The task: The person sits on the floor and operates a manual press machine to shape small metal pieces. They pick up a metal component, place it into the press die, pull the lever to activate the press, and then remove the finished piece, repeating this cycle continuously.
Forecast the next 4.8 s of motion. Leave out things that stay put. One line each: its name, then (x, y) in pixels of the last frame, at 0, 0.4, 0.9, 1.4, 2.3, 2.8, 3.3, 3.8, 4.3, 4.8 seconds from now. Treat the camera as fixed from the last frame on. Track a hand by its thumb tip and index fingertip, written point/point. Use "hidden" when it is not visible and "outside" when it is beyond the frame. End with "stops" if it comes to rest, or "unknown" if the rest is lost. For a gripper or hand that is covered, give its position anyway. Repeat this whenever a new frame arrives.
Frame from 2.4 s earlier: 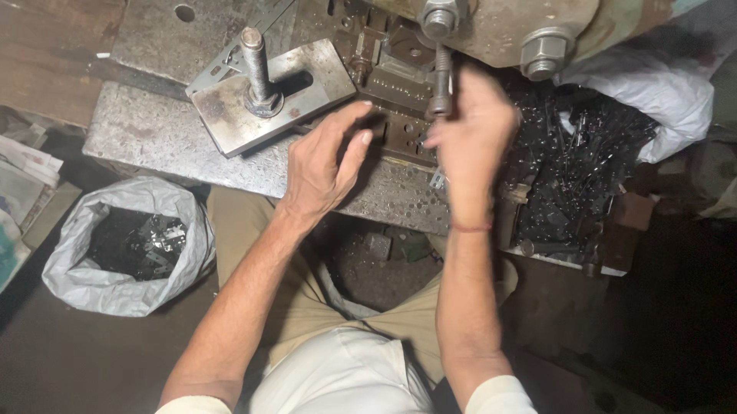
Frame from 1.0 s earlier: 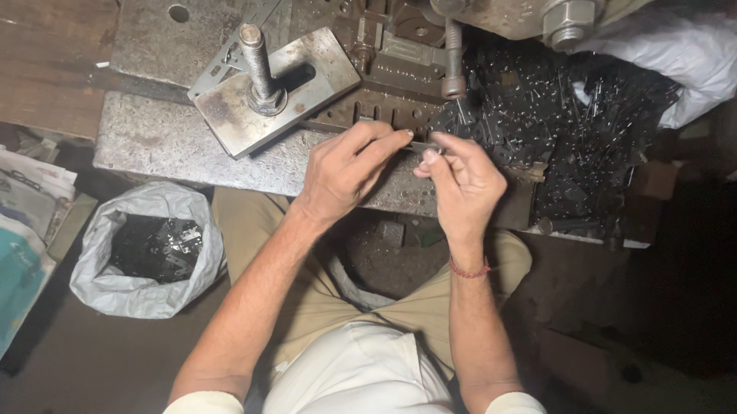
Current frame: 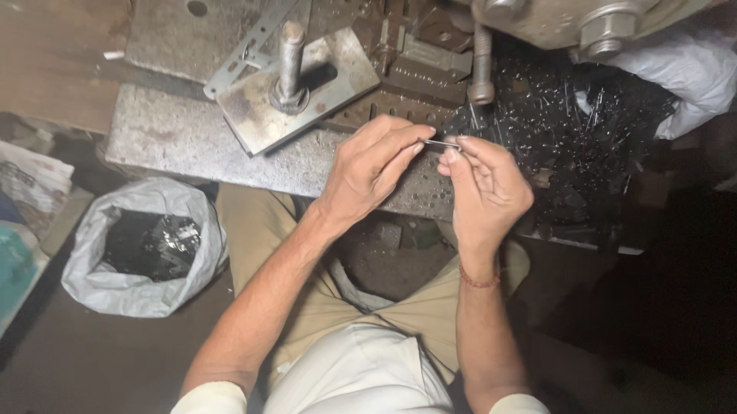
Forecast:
small perforated metal strip: hidden hidden hidden hidden (390, 151) (355, 167) hidden hidden hidden hidden
small perforated metal strip: (440, 144) (441, 56) (434, 46) (441, 52) hidden hidden hidden hidden (420, 43) (420, 43)
small perforated metal strip: hidden hidden hidden hidden hidden (512, 169) (521, 178) (428, 220) (458, 131) (447, 99)
left hand: (418, 148)/(427, 127) (417, 129)/(433, 102) (421, 127)/(442, 91) (414, 114)/(425, 73) (399, 162)/(406, 138) (367, 173)/(358, 148) (139, 237)/(124, 228) (370, 239)/(362, 200) (393, 142)/(388, 117) (374, 125)/(371, 107)
right hand: (452, 152)/(465, 137) (469, 78)/(483, 75) (459, 55)/(463, 58) (455, 67)/(458, 57) (490, 172)/(504, 160) (515, 177)/(519, 175) (539, 196)/(547, 195) (437, 230)/(443, 211) (456, 158)/(466, 132) (500, 63)/(508, 36)

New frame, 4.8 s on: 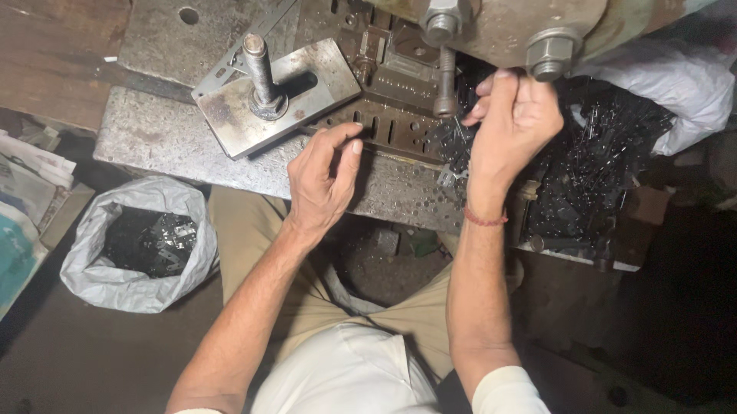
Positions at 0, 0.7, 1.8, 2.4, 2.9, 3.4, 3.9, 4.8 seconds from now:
small perforated metal strip: (408, 66) (395, 71) hidden hidden (393, 129) (296, 208) (171, 245) hidden
small perforated metal strip: (428, 121) (408, 74) (402, 72) (395, 70) hidden hidden hidden hidden
left hand: (358, 143)/(355, 127) (349, 147)/(342, 126) (387, 154)/(391, 132) (381, 151)/(384, 130) (381, 150)/(397, 124) (303, 220)/(301, 210) (187, 247)/(152, 234) (388, 240)/(394, 224)
right hand: (479, 86)/(485, 62) (428, 94)/(430, 82) (431, 84)/(444, 88) (411, 71)/(420, 78) (484, 185)/(489, 190) (477, 188)/(492, 172) (464, 171)/(465, 158) (392, 248)/(394, 229)

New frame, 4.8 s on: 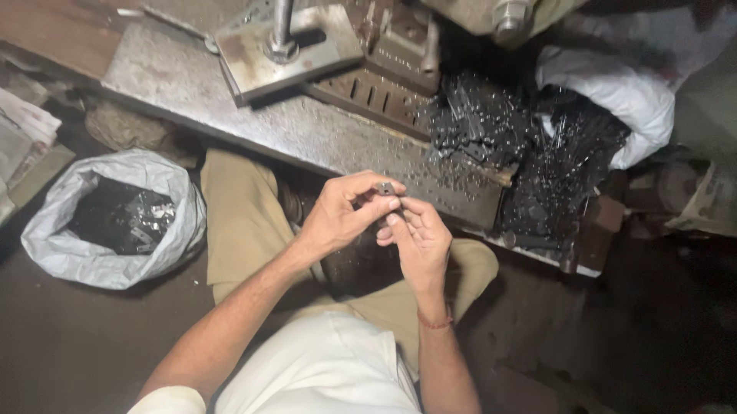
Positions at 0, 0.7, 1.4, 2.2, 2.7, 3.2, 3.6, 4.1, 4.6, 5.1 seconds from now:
small perforated metal strip: hidden (416, 44) (407, 38) (394, 102) (394, 102) (394, 102) (394, 102) (389, 129) (383, 121) (166, 179)
small perforated metal strip: (387, 191) (403, 117) (424, 26) (418, 80) (405, 29) (407, 33) hidden hidden hidden hidden
small perforated metal strip: hidden hidden hidden hidden hidden hidden hidden hidden (466, 127) (490, 163)
left hand: (392, 202)/(399, 190) (372, 121)/(366, 87) (363, 116)/(358, 83) (389, 108)/(387, 76) (392, 103)/(401, 68) (386, 101)/(394, 65) (363, 131)/(383, 98) (378, 138)/(383, 128) (374, 134)/(377, 124) (157, 199)/(152, 192)
right hand: (393, 218)/(396, 201) (479, 49)/(474, 55) (440, 57)/(446, 54) (442, 104)/(455, 102) (433, 54)/(439, 60) (425, 51)/(434, 62) (482, 185)/(491, 182) (446, 172)/(464, 153) (473, 147)/(477, 145) (485, 184)/(494, 168)

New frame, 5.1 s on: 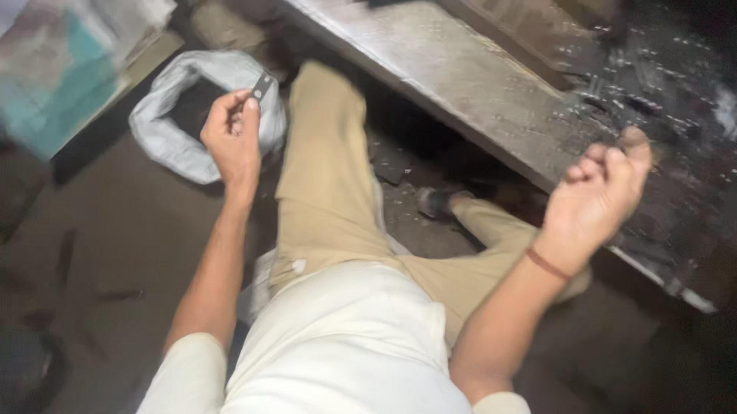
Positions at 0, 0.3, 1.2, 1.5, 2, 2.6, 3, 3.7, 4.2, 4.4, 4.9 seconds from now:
small perforated metal strip: (631, 129) (519, 139) outside outside (511, 47) outside outside outside outside outside outside
left hand: (250, 106)/(247, 98) (235, 117)/(210, 91) (483, 36)/outside (478, 24)/outside (488, 33)/(495, 5) (501, 7)/outside outside stops
right hand: (615, 154)/(634, 135) (524, 166)/(536, 153) outside outside (534, 71)/(541, 57) outside outside outside outside outside outside

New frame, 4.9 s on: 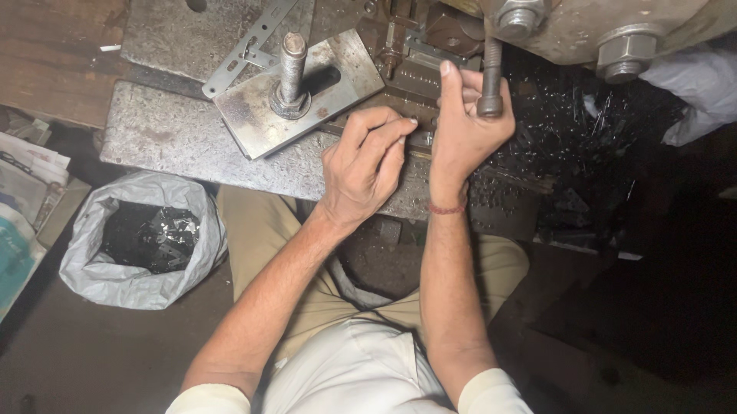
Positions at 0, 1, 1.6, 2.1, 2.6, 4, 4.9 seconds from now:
small perforated metal strip: (423, 137) (435, 137) (289, 220) hidden hidden hidden hidden
small perforated metal strip: (432, 58) hidden hidden hidden hidden (440, 52) (424, 98)
small perforated metal strip: hidden hidden hidden (523, 171) (426, 246) (544, 68) (461, 100)
left hand: (399, 137)/(408, 123) (413, 160)/(429, 136) (277, 235)/(273, 222) (187, 244)/(155, 233) (406, 231)/(404, 220) (392, 127)/(389, 97) (395, 133)/(391, 105)
right hand: (452, 66)/(457, 76) (491, 171)/(495, 177) (499, 158)/(510, 154) (538, 172)/(531, 178) (427, 251)/(434, 230) (492, 86)/(505, 49) (466, 103)/(467, 88)

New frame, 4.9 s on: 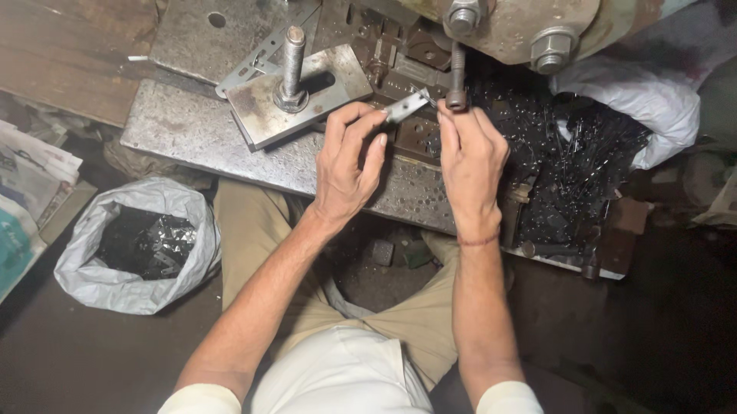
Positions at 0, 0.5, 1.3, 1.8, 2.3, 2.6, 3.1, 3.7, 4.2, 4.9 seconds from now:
small perforated metal strip: (407, 107) (403, 124) (403, 124) (412, 136) (419, 147) (424, 154) hidden hidden hidden hidden
small perforated metal strip: (435, 106) (420, 147) (412, 66) (412, 65) (430, 76) hidden hidden hidden hidden hidden
small perforated metal strip: hidden hidden hidden hidden hidden hidden hidden (478, 147) (498, 157) (453, 203)
left hand: (383, 138)/(378, 112) (400, 150)/(404, 134) (393, 145)/(394, 121) (389, 143)/(390, 122) (418, 178)/(424, 144) (405, 176)/(424, 159) (169, 275)/(156, 268) (140, 269)/(113, 265) (352, 236)/(355, 220) (451, 198)/(450, 193)
right hand: (444, 113)/(444, 101) (426, 156)/(430, 144) (437, 77)/(442, 79) (426, 71)/(441, 86) (479, 178)/(492, 181) (476, 196)/(487, 190) (457, 189)/(457, 166) (481, 162)/(477, 151) (515, 155)/(516, 155) (468, 215)/(468, 199)

